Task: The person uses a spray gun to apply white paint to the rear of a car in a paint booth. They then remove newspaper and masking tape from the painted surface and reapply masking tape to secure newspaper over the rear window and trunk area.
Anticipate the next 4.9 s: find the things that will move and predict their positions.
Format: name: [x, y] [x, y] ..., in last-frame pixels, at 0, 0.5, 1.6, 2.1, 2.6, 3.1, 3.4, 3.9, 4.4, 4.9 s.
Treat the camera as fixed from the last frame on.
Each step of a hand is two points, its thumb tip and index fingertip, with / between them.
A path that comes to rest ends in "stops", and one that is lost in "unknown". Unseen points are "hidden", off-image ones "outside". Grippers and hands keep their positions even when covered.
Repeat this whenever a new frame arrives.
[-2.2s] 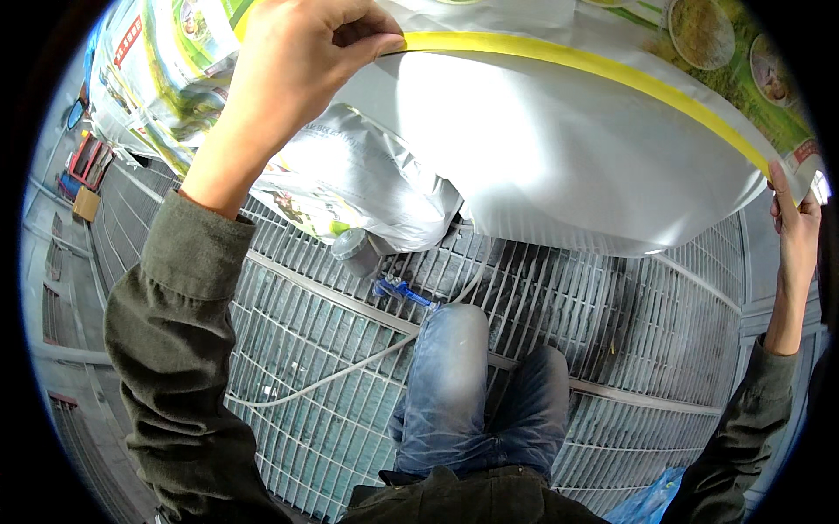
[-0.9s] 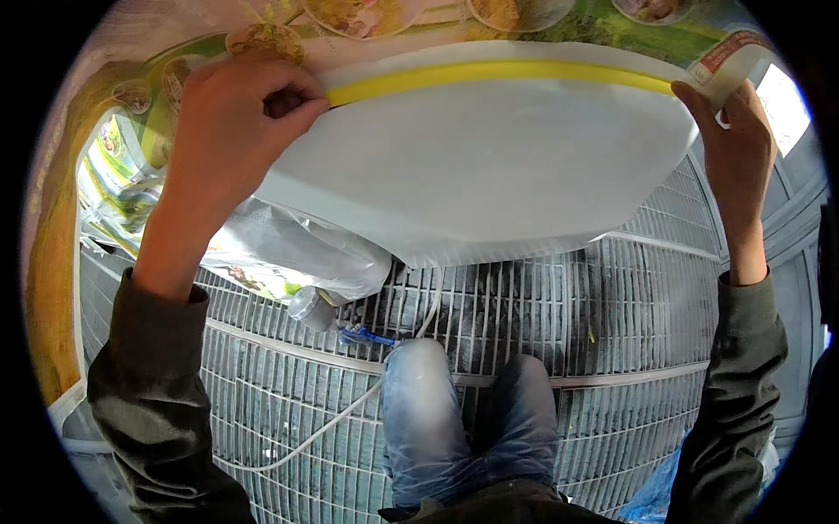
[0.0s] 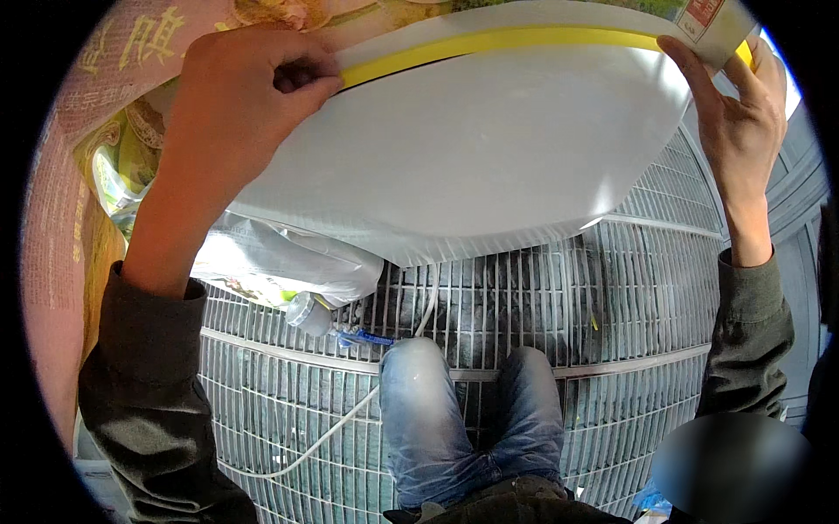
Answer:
newspaper sheet with green pictures and a red banner: [197, 26] [150, 46] [173, 27] [181, 3] outside hidden hidden hidden hidden hidden
roll of yellow masking tape: [745, 55] [734, 63] hidden hidden hidden hidden [628, 384] [562, 397] [575, 383] [609, 330]
left hand: [327, 82]/[323, 67] [333, 83]/[327, 66] [464, 50]/[450, 41] [495, 30]/[438, 16] [509, 18]/[440, 6] outside outside unknown
right hand: [676, 69]/[685, 40] [671, 77]/[677, 47] [640, 38]/outside outside unknown

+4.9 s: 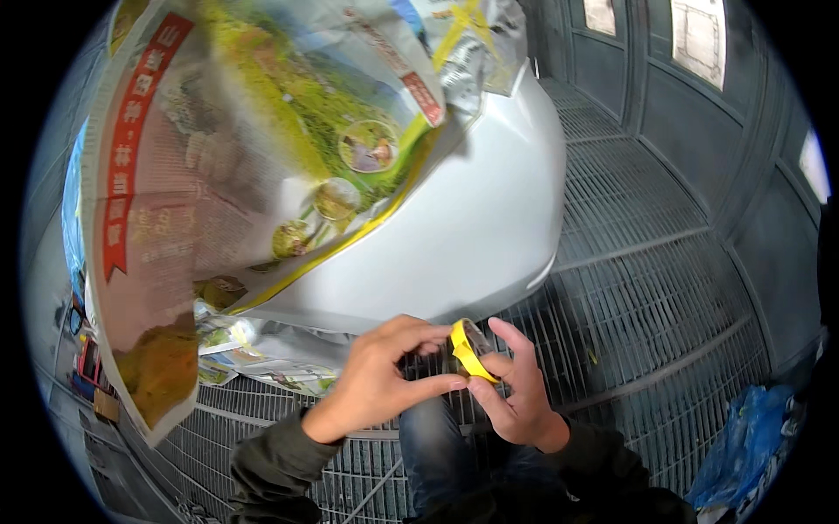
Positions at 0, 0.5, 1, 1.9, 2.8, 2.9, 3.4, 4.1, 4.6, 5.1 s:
newspaper sheet with green pictures and a red banner: [236, 183] [236, 183] [206, 199] [219, 155] [218, 161] [215, 155] [262, 97] [236, 105] [256, 108] [264, 98]
roll of yellow masking tape: [473, 351] [408, 258] [321, 128] [316, 58] [433, 287] [445, 254] [586, 131] [491, 58] [570, 26] [560, 68]
left hand: [454, 373]/[449, 342] [413, 356]/[412, 348] [151, 239]/[149, 236] [132, 170]/[123, 176] [319, 209]/[318, 172] [338, 158]/[344, 114] [419, 106]/[451, 77] [454, 49]/[448, 37] [421, 155]/[441, 113] [440, 54]/[432, 1]
right hand: [478, 383]/[487, 335] [459, 365]/[452, 348] [289, 77]/[289, 91] [281, 19]/[292, 30] [425, 279]/[396, 227] [438, 250]/[415, 194] [514, 179]/[520, 168] [425, 112]/[441, 102] [500, 61]/[510, 59] [552, 90]/[566, 36]

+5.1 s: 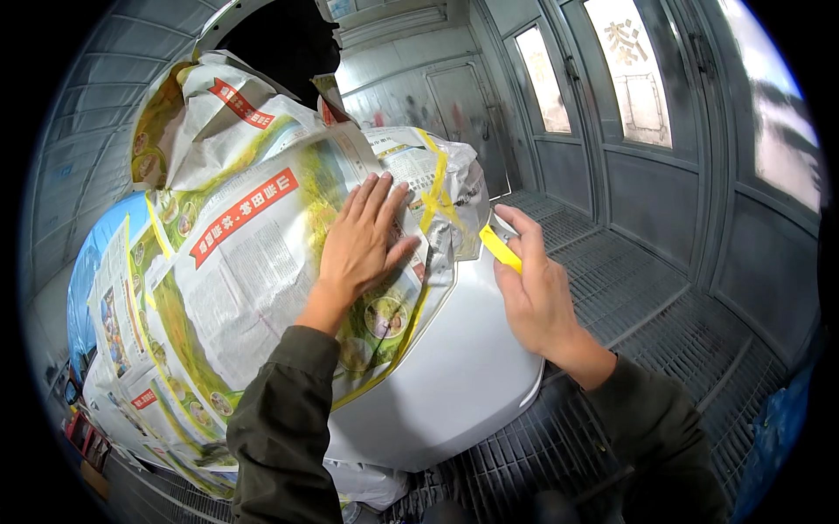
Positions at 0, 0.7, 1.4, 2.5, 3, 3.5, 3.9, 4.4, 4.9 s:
newspaper sheet with green pictures and a red banner: [275, 275] [268, 294] stops
roll of yellow masking tape: [502, 246] [449, 364] [488, 224] [489, 206] [494, 180] [528, 233] [536, 256] [538, 271] [540, 275]
left hand: [412, 235]/[401, 185] [425, 380]/[422, 373] [391, 359]/[384, 367] [428, 278]/[391, 281] [433, 249]/[399, 251] [398, 353]/[360, 350] [393, 359]/[359, 360] [399, 347]/[371, 351] [384, 370]/[361, 365]
right hand: [498, 266]/[505, 215] [457, 393]/[415, 355] [475, 257]/[479, 257] [450, 248]/[455, 248] [469, 172]/[466, 169] [506, 224]/[503, 218] [515, 246]/[510, 242] [523, 258]/[517, 256] [515, 266]/[504, 260]

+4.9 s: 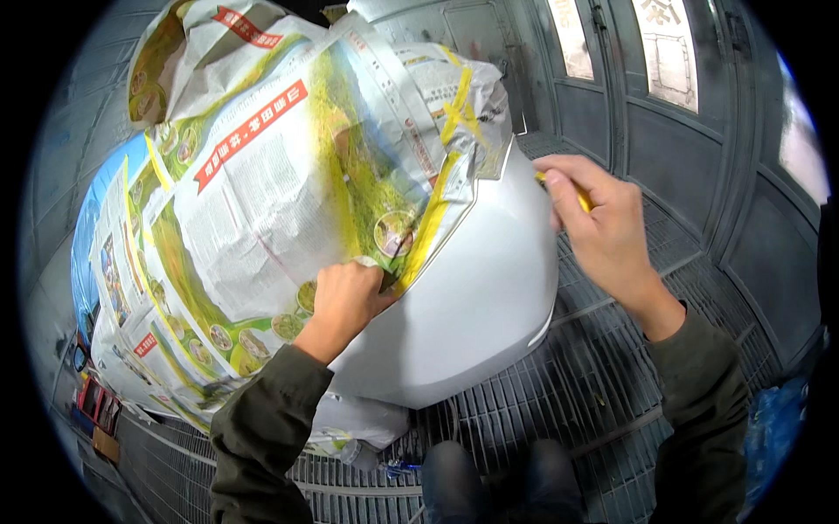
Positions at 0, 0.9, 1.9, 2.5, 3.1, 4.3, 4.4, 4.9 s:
roll of yellow masking tape: [577, 195] [481, 234] [475, 225] [468, 218] [562, 286] [566, 302] [565, 306] [566, 297]
left hand: [394, 297]/[370, 290] [376, 57]/[371, 61] [431, 111]/[398, 82] [442, 122]/[406, 89] [446, 134]/[410, 89] [458, 151]/[403, 84] [448, 114]/[393, 73] [463, 165]/[443, 156]
right hand: [550, 182]/[538, 176] [484, 183]/[459, 200] [473, 172]/[461, 187] [493, 173]/[478, 182] [595, 236]/[574, 242] [596, 254]/[577, 263] [594, 259]/[576, 268] [574, 279]/[560, 249]

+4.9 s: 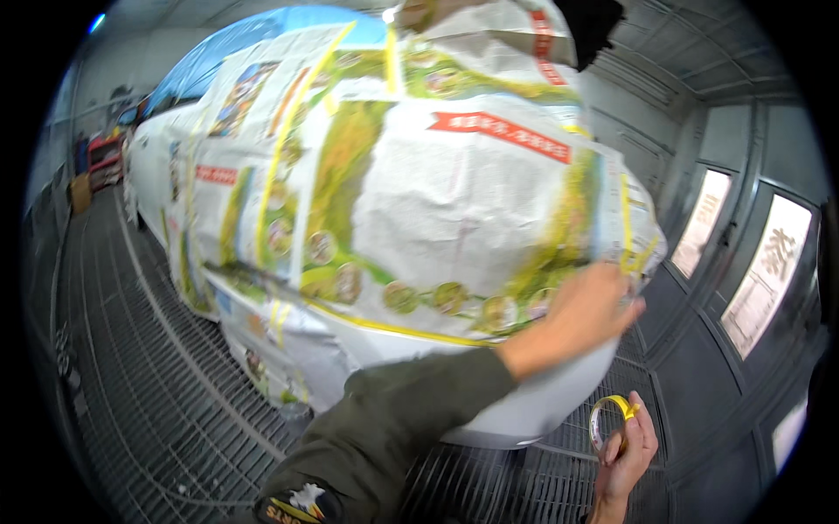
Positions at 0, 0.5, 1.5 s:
roll of yellow masking tape: [612, 424] [407, 357] [330, 118]
left hand: [629, 304]/[616, 286] [355, 360]/[360, 358] [309, 297]/[313, 306]
right hand: [628, 416]/[627, 393] [412, 374]/[390, 345] [325, 146]/[327, 143]

